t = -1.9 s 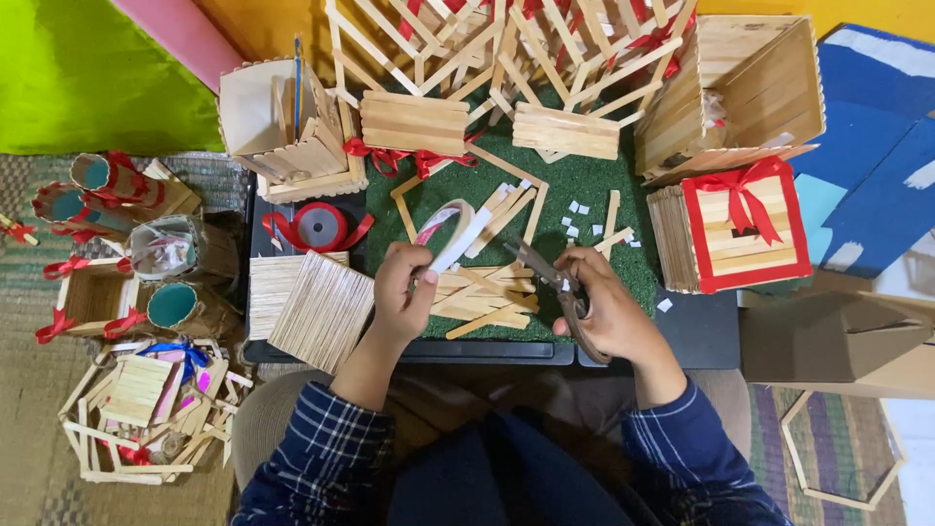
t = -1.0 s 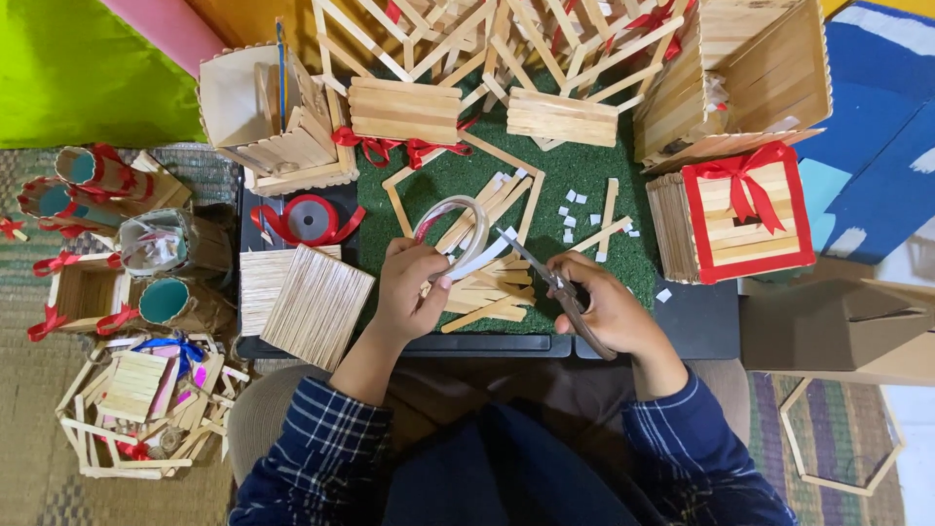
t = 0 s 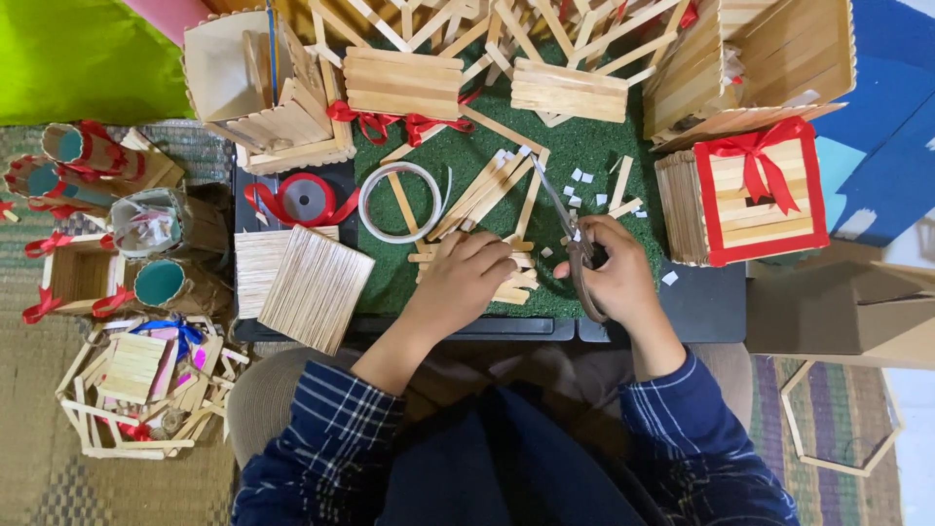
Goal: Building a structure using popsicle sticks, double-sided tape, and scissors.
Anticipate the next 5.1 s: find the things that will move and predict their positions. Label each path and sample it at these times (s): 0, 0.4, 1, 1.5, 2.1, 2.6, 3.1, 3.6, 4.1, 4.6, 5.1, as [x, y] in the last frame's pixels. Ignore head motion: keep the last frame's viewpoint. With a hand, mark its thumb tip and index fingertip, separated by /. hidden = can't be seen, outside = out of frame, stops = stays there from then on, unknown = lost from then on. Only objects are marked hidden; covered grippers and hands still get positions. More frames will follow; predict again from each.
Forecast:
white double-sided tape roll: [400, 202] [400, 202] [400, 202] [400, 202] [400, 202] [399, 210] [420, 195] [463, 233] [465, 237] [395, 208] [396, 217]
metal scissors: [576, 237] [562, 263] [548, 291] [545, 295] [548, 295] [556, 281] [565, 277] [558, 291] [557, 293] [574, 263] [568, 262]
left hand: [516, 265]/[514, 263] [463, 253]/[475, 227] [450, 288]/[477, 272] [466, 294]/[479, 284] [461, 224]/[461, 220] [448, 226]/[427, 224] [410, 229]/[422, 224] [464, 275]/[468, 276] [457, 273]/[466, 278] [430, 220]/[425, 219] [483, 258]/[480, 251]
right hand: [545, 275]/[582, 257] [541, 303]/[579, 276] [567, 307]/[569, 274] [564, 312]/[568, 281] [568, 314]/[569, 286] [566, 297]/[578, 275] [543, 342]/[569, 285] [557, 354]/[550, 303] [558, 360]/[556, 310] [546, 314]/[578, 279] [541, 312]/[579, 279]

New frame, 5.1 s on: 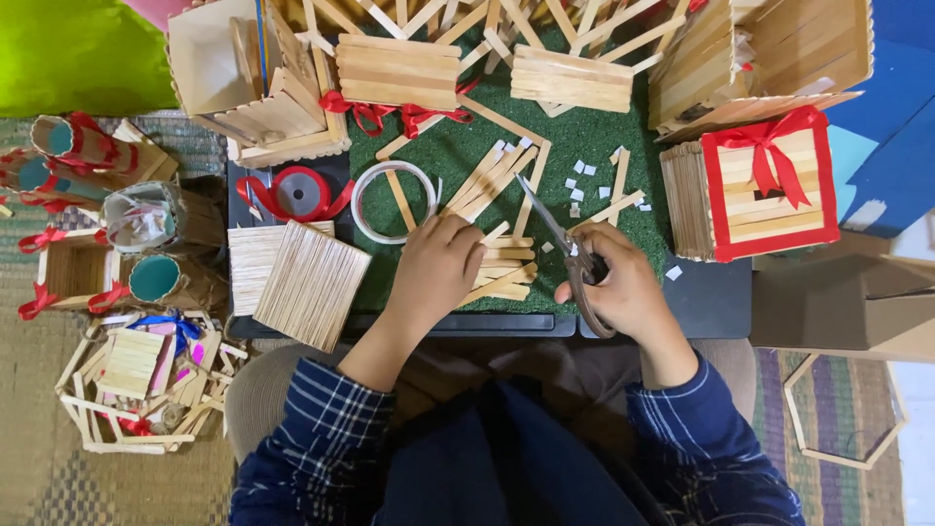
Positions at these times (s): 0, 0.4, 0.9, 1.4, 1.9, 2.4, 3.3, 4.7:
white double-sided tape roll: [393, 202] [393, 202] [393, 202] [393, 202] [393, 202] [393, 202] [393, 202] [458, 219]
metal scissors: [571, 250] [567, 255] [556, 257] [548, 266] [545, 271] [545, 272] [557, 282] [544, 275]
wooden popsicle stick: hidden hidden [460, 251] [439, 260] [435, 264] [434, 265] [434, 263] hidden
left hand: [484, 245]/[481, 238] [448, 231]/[454, 213] [450, 249]/[473, 237] [458, 257]/[474, 253] [469, 261]/[478, 258] [470, 260]/[476, 259] [475, 249]/[466, 255] [456, 266]/[465, 257]
right hand: [542, 302]/[582, 268] [540, 302]/[582, 269] [566, 262]/[575, 241] [569, 267]/[568, 245] [567, 273]/[567, 254] [564, 275]/[566, 256] [566, 290]/[572, 266] [527, 356]/[556, 280]

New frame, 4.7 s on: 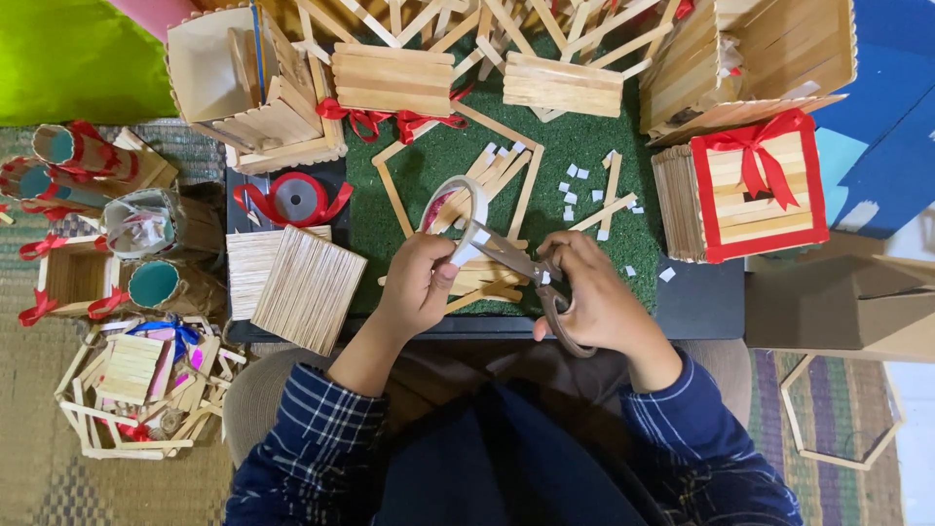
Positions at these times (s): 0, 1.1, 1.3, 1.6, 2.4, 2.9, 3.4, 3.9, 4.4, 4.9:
white double-sided tape roll: [454, 218] [386, 199] stops
metal scissors: [541, 275] [561, 254] [561, 253] [562, 254] [524, 286] stops
wooden popsicle stick: hidden [421, 257] [421, 256] [415, 246] [398, 216] [393, 221] [396, 224] [394, 228] stops
left hand: [452, 265]/[462, 257] [431, 215]/[416, 202] [458, 260]/[450, 249] [448, 250]/[452, 251] [427, 231]/[426, 209] [432, 236]/[432, 220] [436, 237]/[438, 222] [445, 244]/[438, 233] [449, 249]/[449, 242] [451, 255]/[452, 244]
right hand: [524, 354]/[552, 280] [531, 305]/[574, 265] [531, 301]/[575, 264] [531, 303]/[576, 266] [515, 329]/[544, 289] [515, 328]/[546, 290] [512, 332]/[546, 290] [511, 333]/[543, 293] [510, 338]/[544, 294] [510, 342]/[544, 296]

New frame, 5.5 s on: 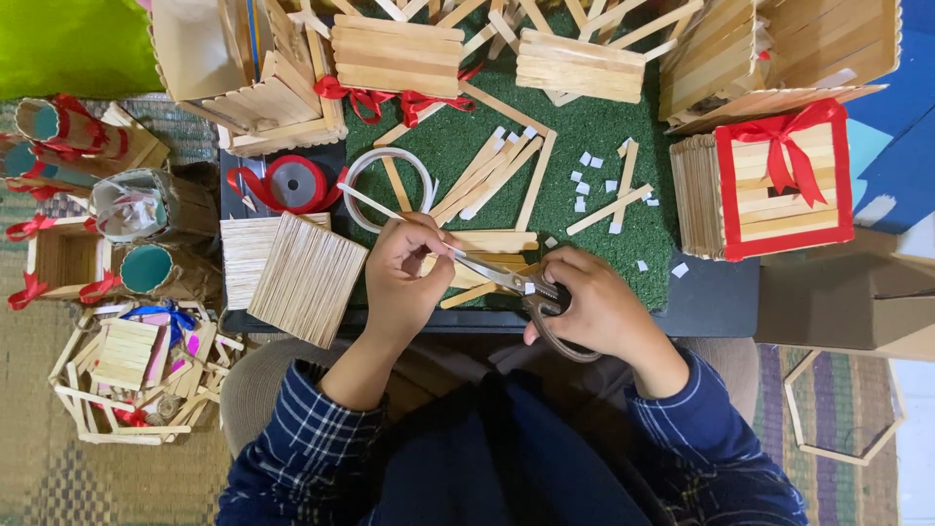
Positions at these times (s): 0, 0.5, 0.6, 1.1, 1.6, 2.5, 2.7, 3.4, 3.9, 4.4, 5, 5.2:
white double-sided tape roll: [387, 190] [387, 190] [387, 190] [387, 190] [381, 174] [333, 166] [426, 183] [467, 226] [424, 186] [442, 216] [443, 217] [436, 209]
metal scissors: [527, 286] [516, 299] [518, 299] [517, 301] [518, 288] [503, 258] [553, 248] [577, 269] [590, 259] [559, 269] stops
wooden popsicle stick: [397, 219] [384, 203] [389, 191] [487, 200] stops
left hand: [454, 253]/[449, 255] [438, 231]/[435, 224] [431, 215]/[434, 193] [458, 199]/[474, 170] [404, 203]/[402, 201] [335, 201]/[343, 189] [438, 231]/[434, 205] [488, 256]/[492, 228] [404, 226]/[416, 223] [434, 271]/[444, 251] [436, 265]/[445, 246] [438, 255]/[444, 239]
right hand: [520, 337]/[552, 291] [537, 336]/[541, 295] [540, 336]/[543, 294] [528, 350]/[545, 293] [530, 325]/[539, 285] [513, 281]/[528, 257] [528, 260]/[538, 244] [555, 254]/[563, 258] [560, 314]/[581, 261] [546, 345]/[551, 280] [551, 353]/[565, 290] [542, 340]/[565, 288]

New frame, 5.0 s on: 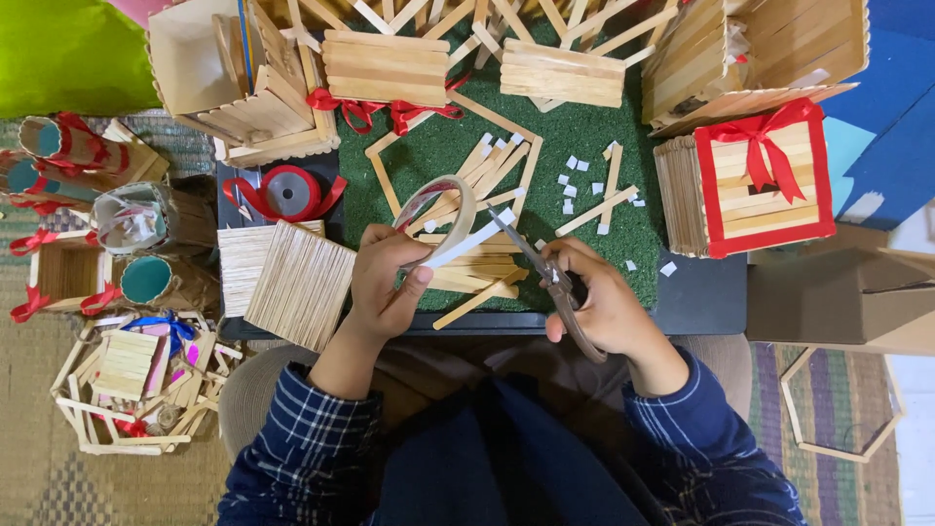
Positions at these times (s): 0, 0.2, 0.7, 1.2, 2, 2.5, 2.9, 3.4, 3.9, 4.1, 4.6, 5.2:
white double-sided tape roll: [434, 221] [428, 213] [360, 189] [362, 196] [362, 196] [362, 196] [362, 196] [362, 196] [362, 196] [362, 196] [362, 196] [363, 176]
metal scissors: [552, 276] [553, 271] [563, 248] [571, 244] [534, 265] [559, 268] [533, 268] [529, 270] [526, 270] [518, 279] [592, 241] [572, 231]
wooden popsicle stick: [478, 300] [478, 300] [478, 300] [482, 288] [474, 273] [478, 252] [401, 221] [401, 227] [401, 231] [395, 215] [484, 240] [489, 233]
left hand: [429, 268]/[438, 249] [431, 259]/[437, 243] [402, 205]/[392, 196] [486, 298]/[486, 288] [490, 275]/[504, 264] [518, 271]/[514, 232] [427, 217]/[432, 213] [441, 230]/[439, 224] [464, 247]/[445, 231] [458, 241]/[434, 225] [459, 247]/[479, 241] [400, 188]/[393, 184]
right hand: [544, 352]/[556, 291] [535, 340]/[557, 289] [530, 302]/[568, 265] [538, 295]/[571, 261] [535, 279]/[550, 272] [532, 280]/[542, 278] [538, 286]/[554, 271] [540, 292]/[551, 271] [540, 296]/[546, 271] [541, 302]/[543, 273] [561, 235]/[599, 239] [537, 248]/[584, 234]

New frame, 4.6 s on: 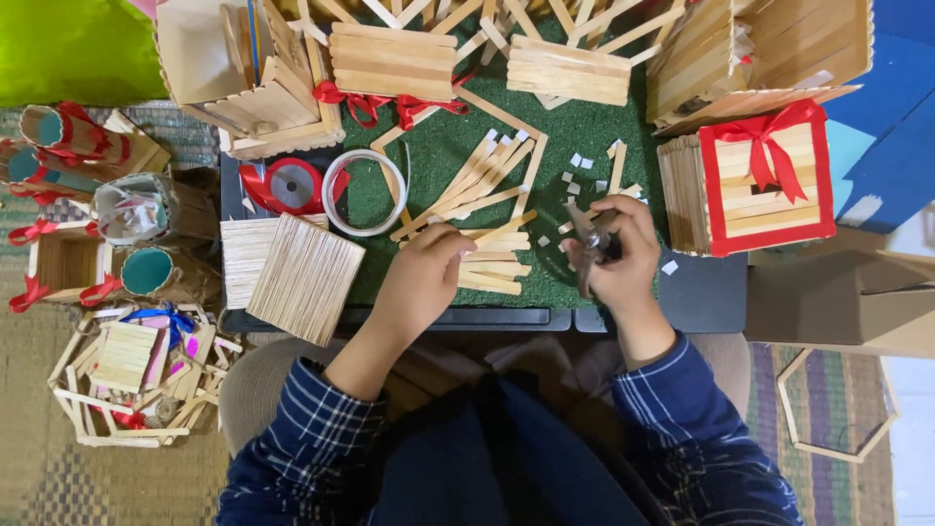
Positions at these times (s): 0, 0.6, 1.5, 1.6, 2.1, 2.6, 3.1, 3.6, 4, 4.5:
white double-sided tape roll: [364, 193] [365, 175] [452, 182] [456, 187] [420, 162] [390, 180] stops
metal scissors: [590, 243] [571, 233] [553, 248] [550, 249] [561, 226] [568, 210] [545, 228] [545, 223] [539, 228] [534, 231]
left hand: [459, 247]/[479, 241] [401, 188]/[395, 184] [441, 236]/[450, 227] [444, 235]/[452, 229] [437, 203]/[437, 194] [489, 230]/[484, 218] [472, 224]/[490, 222] [462, 224]/[485, 232] stops
right hand: [560, 236]/[597, 241] [536, 249]/[582, 235] [528, 306]/[562, 256] [525, 304]/[561, 258] [529, 265]/[570, 240] [551, 218]/[580, 219] [543, 228]/[558, 227] [553, 234]/[564, 229] [544, 239]/[557, 232] [540, 239]/[553, 235]

